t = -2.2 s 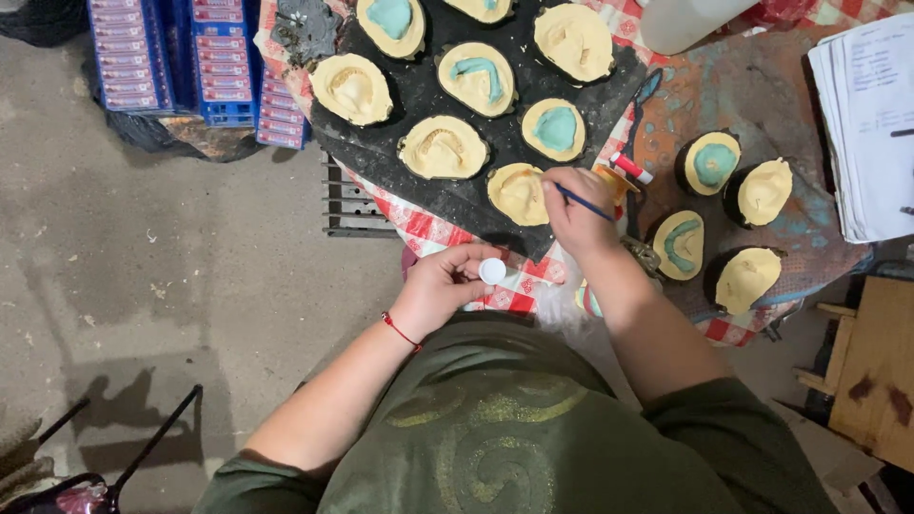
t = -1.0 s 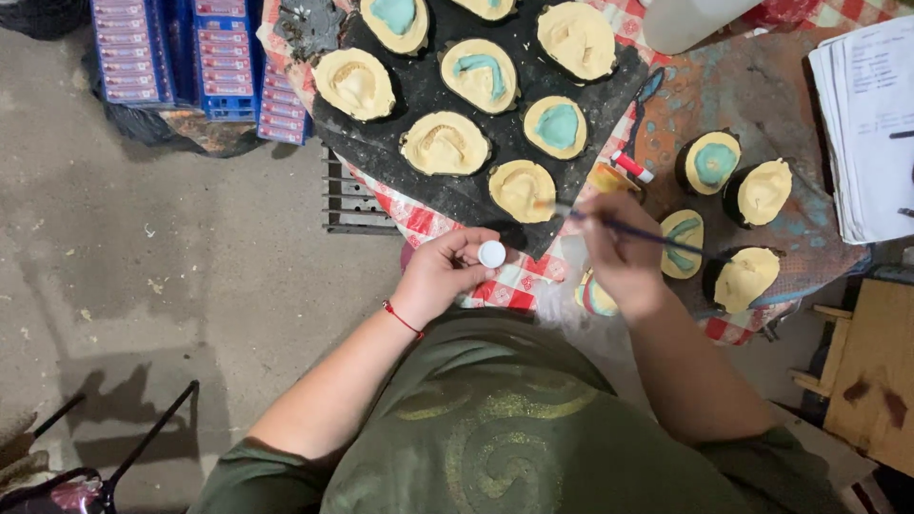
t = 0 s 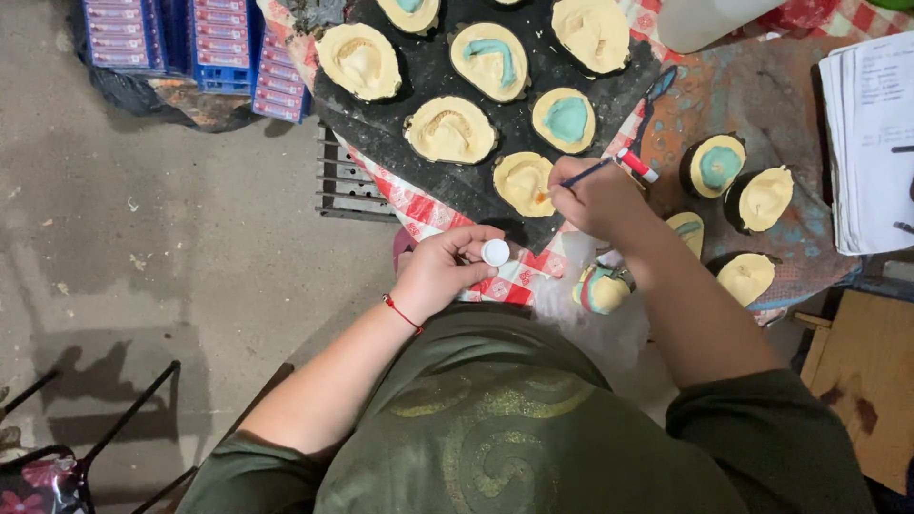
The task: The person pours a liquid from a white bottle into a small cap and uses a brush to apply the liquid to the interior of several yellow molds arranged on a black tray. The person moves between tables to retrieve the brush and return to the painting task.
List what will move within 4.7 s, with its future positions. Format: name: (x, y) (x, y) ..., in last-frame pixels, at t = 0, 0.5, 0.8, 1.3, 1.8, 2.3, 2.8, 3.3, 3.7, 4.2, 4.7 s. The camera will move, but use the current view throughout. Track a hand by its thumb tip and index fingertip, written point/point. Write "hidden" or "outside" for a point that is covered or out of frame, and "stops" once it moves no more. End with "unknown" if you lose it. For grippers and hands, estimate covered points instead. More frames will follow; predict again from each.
blue-handled paintbrush: (576, 178) (566, 155) (566, 165) (570, 157) (565, 156) (585, 169) (589, 183) (571, 182) (573, 187) (584, 176) (627, 237)
right hand: (554, 193)/(556, 191) (552, 172)/(558, 169) (550, 179)/(558, 173) (553, 174)/(561, 169) (546, 167)/(556, 164) (565, 160)/(561, 168) (569, 169)/(567, 175) (552, 171)/(554, 173) (548, 176)/(552, 177) (560, 171)/(563, 180) (591, 223)/(579, 229)

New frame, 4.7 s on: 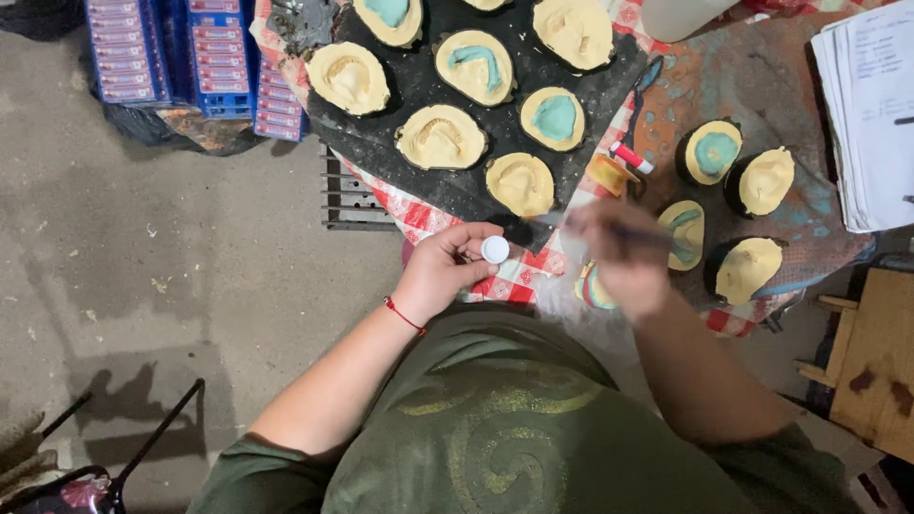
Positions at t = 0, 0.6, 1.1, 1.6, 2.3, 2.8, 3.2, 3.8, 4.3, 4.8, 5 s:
small white bottle cap: (494, 248) (495, 246) (488, 252) (489, 249) (488, 253) (491, 256) (491, 253) (495, 257) (497, 248) (487, 230) (483, 231)
blue-handled paintbrush: (617, 231) (584, 243) (554, 157) (541, 166) (572, 180) (564, 227) (571, 228) (568, 217) (589, 258) (589, 240) (586, 191)
left hand: (497, 269)/(497, 233) (499, 268)/(501, 233) (490, 273)/(493, 238) (491, 271)/(495, 237) (491, 273)/(495, 238) (494, 276)/(497, 240) (493, 276)/(497, 239) (495, 277)/(500, 241) (501, 271)/(502, 233) (492, 251)/(485, 212) (486, 251)/(479, 213)
right hand: (580, 220)/(569, 227) (573, 233)/(561, 228) (531, 163)/(533, 165) (519, 169)/(521, 169) (539, 178)/(540, 184) (543, 212)/(543, 214) (545, 210)/(543, 212) (540, 211)/(540, 212) (555, 252)/(550, 245) (577, 235)/(554, 232) (559, 180)/(550, 181)

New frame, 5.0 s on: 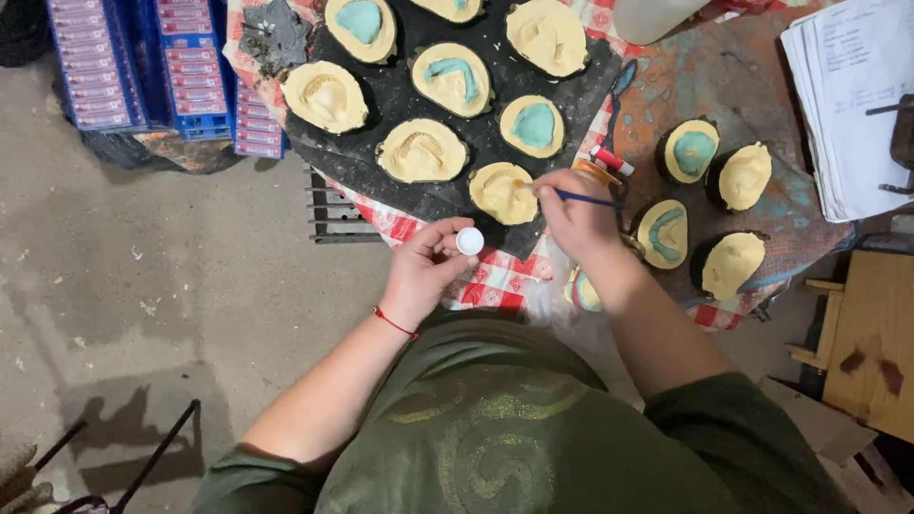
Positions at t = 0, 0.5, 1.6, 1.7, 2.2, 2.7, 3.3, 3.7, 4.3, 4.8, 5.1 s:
small white bottle cap: (470, 241) (473, 249) (472, 253) (474, 251) (474, 252) (472, 254) (476, 255) (472, 255) (475, 257) stops
blue-handled paintbrush: (570, 196) (544, 179) (547, 163) (546, 166) (543, 179) (549, 193) (523, 173) (518, 183) (531, 177) (576, 143) (606, 158)
left hand: (474, 261)/(465, 223) (479, 270)/(472, 232) (479, 273)/(473, 236) (478, 273)/(472, 234) (479, 274)/(475, 235) (477, 274)/(472, 236) (481, 276)/(477, 237) (478, 276)/(472, 238) (481, 279)/(476, 241) stops
right hand: (542, 186)/(533, 187) (519, 176)/(516, 177) (523, 169)/(528, 174) (524, 172)/(529, 176) (522, 179)/(525, 185) (524, 190)/(526, 195) (508, 176)/(508, 172) (496, 189)/(493, 185) (504, 193)/(495, 192) (542, 147)/(539, 151) (576, 159)/(567, 165)

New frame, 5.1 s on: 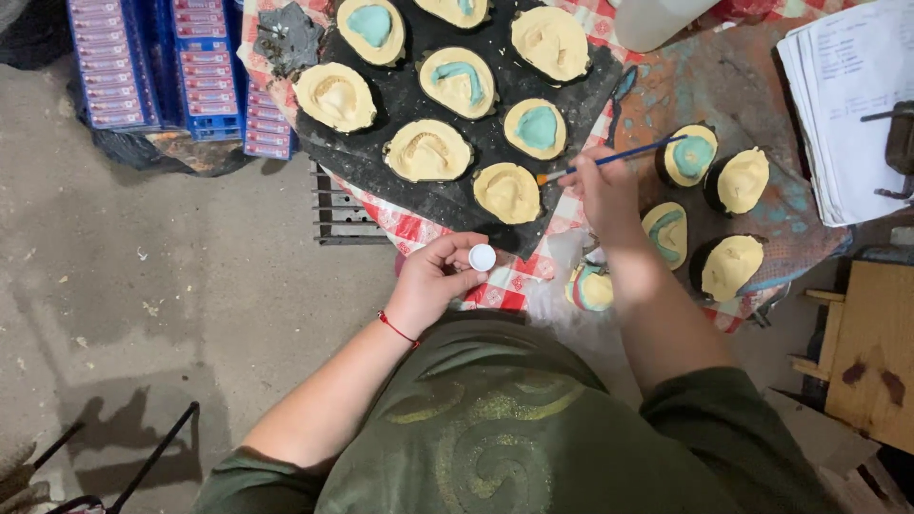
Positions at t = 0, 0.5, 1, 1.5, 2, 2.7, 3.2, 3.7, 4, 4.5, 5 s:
blue-handled paintbrush: (607, 158) (556, 249) (563, 215) (558, 217) (598, 164) (555, 176) (537, 196) (537, 193) (535, 194) (531, 164) (603, 150)
right hand: (578, 160)/(569, 166) (535, 236)/(525, 231) (538, 210)/(532, 207) (529, 218)/(525, 216) (565, 174)/(557, 178) (528, 175)/(524, 172) (517, 190)/(511, 188) (511, 194)/(505, 189) (508, 195)/(503, 194) (502, 178)/(493, 178) (573, 151)/(565, 158)

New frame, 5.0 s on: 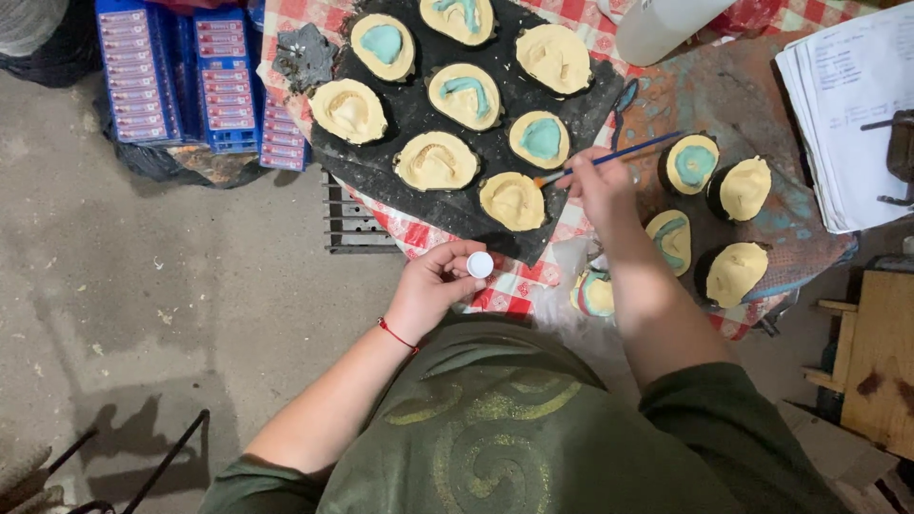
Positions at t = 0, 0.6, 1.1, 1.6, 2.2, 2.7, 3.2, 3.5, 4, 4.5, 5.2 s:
small white bottle cap: (480, 264) (485, 259) (487, 257) (493, 254) (504, 232) (504, 222) (493, 211) (486, 210) (493, 209) (493, 211) (503, 201)
blue-handled paintbrush: (606, 158) (563, 236) (565, 243) (563, 227) (565, 277) (588, 232) (592, 94) (555, 71) (552, 76) (599, 132) (589, 178)
left hand: (485, 285)/(481, 249) (490, 282)/(485, 246) (490, 278)/(488, 241) (496, 275)/(495, 238) (506, 252)/(507, 216) (506, 241)/(507, 208) (497, 231)/(496, 197) (490, 231)/(489, 197) (495, 230)/(496, 197) (497, 231)/(496, 198) (506, 221)/(506, 187)
right hand: (576, 160)/(568, 167) (546, 226)/(539, 220) (539, 234)/(537, 231) (536, 221)/(533, 220) (530, 255)/(519, 251) (542, 218)/(530, 219) (562, 98)/(559, 101) (540, 94)/(542, 98) (535, 94)/(536, 98) (576, 127)/(574, 132) (571, 163)/(572, 163)

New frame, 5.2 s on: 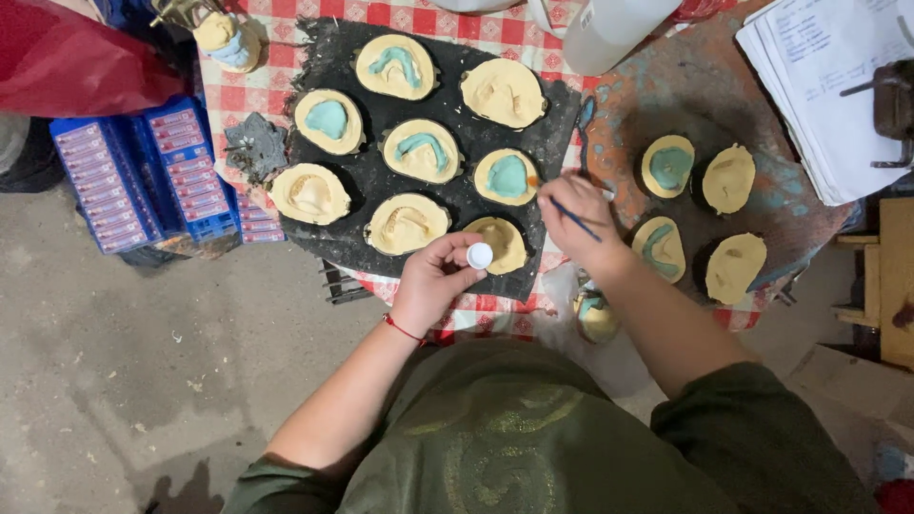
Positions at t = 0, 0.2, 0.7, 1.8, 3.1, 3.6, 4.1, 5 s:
blue-handled paintbrush: (563, 210) (586, 206) (556, 277) (524, 148) (544, 129) (545, 137) (510, 127) (522, 184)
right hand: (541, 198)/(543, 197) (551, 196)/(547, 196) (509, 266)/(503, 265) (510, 160)/(520, 165) (520, 140)/(522, 147) (523, 145)/(520, 151) (488, 136)/(494, 148) (496, 187)/(500, 189)

